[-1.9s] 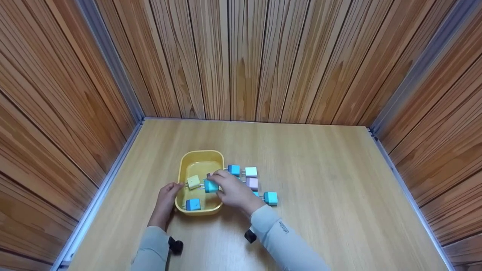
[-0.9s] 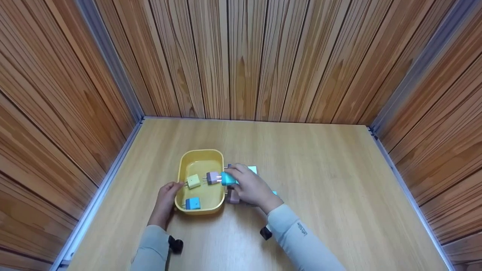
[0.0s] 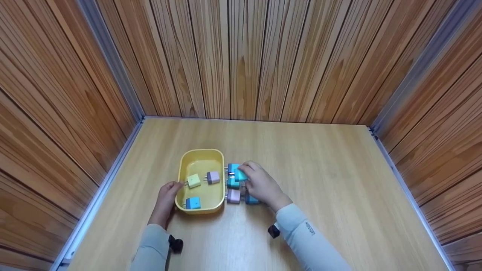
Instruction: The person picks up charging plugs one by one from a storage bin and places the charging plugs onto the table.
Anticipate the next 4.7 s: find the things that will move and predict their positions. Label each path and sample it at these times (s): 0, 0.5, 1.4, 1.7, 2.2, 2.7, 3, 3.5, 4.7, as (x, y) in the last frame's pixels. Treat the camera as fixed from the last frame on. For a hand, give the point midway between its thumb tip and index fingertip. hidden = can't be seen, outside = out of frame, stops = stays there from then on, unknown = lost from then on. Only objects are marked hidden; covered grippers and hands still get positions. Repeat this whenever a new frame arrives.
teal charging plug: (240, 175) (247, 174) (261, 175) (265, 177) (269, 179) (270, 181) stops
right hand: (245, 174) (252, 174) (265, 175) (269, 176) (274, 178) (274, 180) (273, 182) (273, 182) (271, 178)

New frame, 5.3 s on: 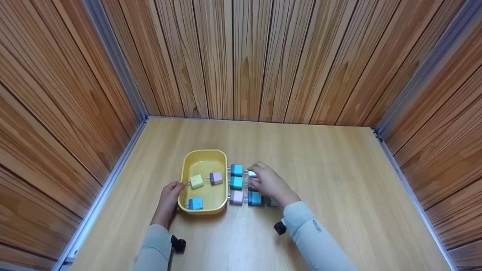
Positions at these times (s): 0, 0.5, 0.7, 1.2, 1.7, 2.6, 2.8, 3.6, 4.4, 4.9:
blue charging plug: (196, 203) (196, 203) (196, 203) (196, 203) (196, 203) (195, 203) (195, 202) (201, 198) (210, 192) (218, 187)
right hand: (251, 176) (221, 182) (211, 189) (200, 198) (198, 201) (198, 204) (198, 204) (204, 198) (216, 192) (221, 187)

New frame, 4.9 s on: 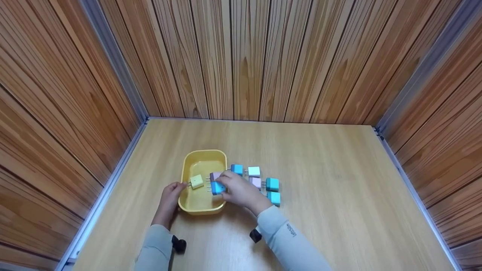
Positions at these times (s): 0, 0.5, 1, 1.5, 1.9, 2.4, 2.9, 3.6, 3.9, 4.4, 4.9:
blue charging plug: (218, 187) (229, 181) (241, 178) (250, 176) (255, 175) (263, 173) (269, 172) stops
right hand: (221, 187) (231, 181) (245, 177) (252, 176) (259, 175) (266, 173) (273, 171) stops

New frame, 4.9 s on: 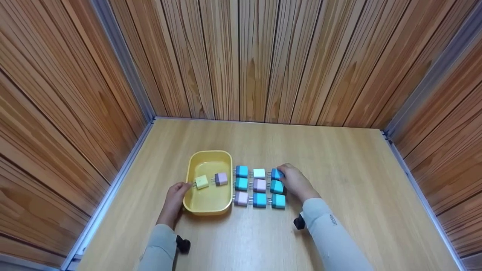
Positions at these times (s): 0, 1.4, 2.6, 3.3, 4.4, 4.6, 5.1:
right hand: (282, 173) (267, 172) (234, 174) (220, 181) stops

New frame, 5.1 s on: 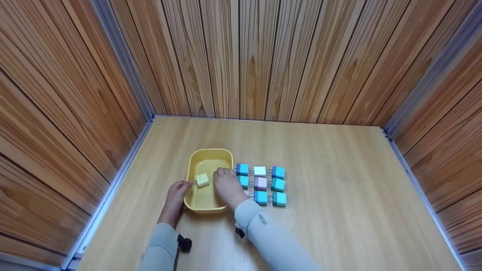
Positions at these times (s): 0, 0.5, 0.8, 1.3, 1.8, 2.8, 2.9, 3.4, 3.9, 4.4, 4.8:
pink charging plug: hidden hidden hidden hidden hidden (220, 183) (221, 182) (227, 183) (234, 185) (244, 186) (250, 189)
right hand: (221, 177) (222, 177) (222, 177) (221, 178) (218, 176) (223, 180) (223, 179) (229, 180) (237, 182) (247, 185) (252, 187)

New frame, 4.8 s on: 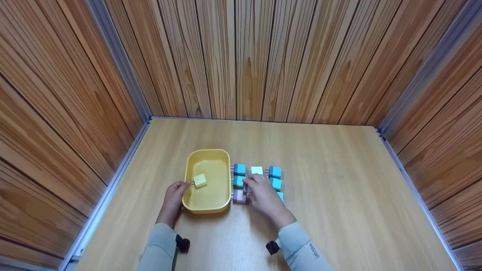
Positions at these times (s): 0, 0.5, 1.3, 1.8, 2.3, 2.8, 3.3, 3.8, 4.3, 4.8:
pink charging plug: (247, 188) (255, 191) (268, 194) (276, 195) (286, 197) (291, 197) stops
right hand: (249, 186) (256, 188) (269, 190) (278, 192) (287, 193) (294, 195) (296, 197) (294, 196) (294, 198) (291, 194)

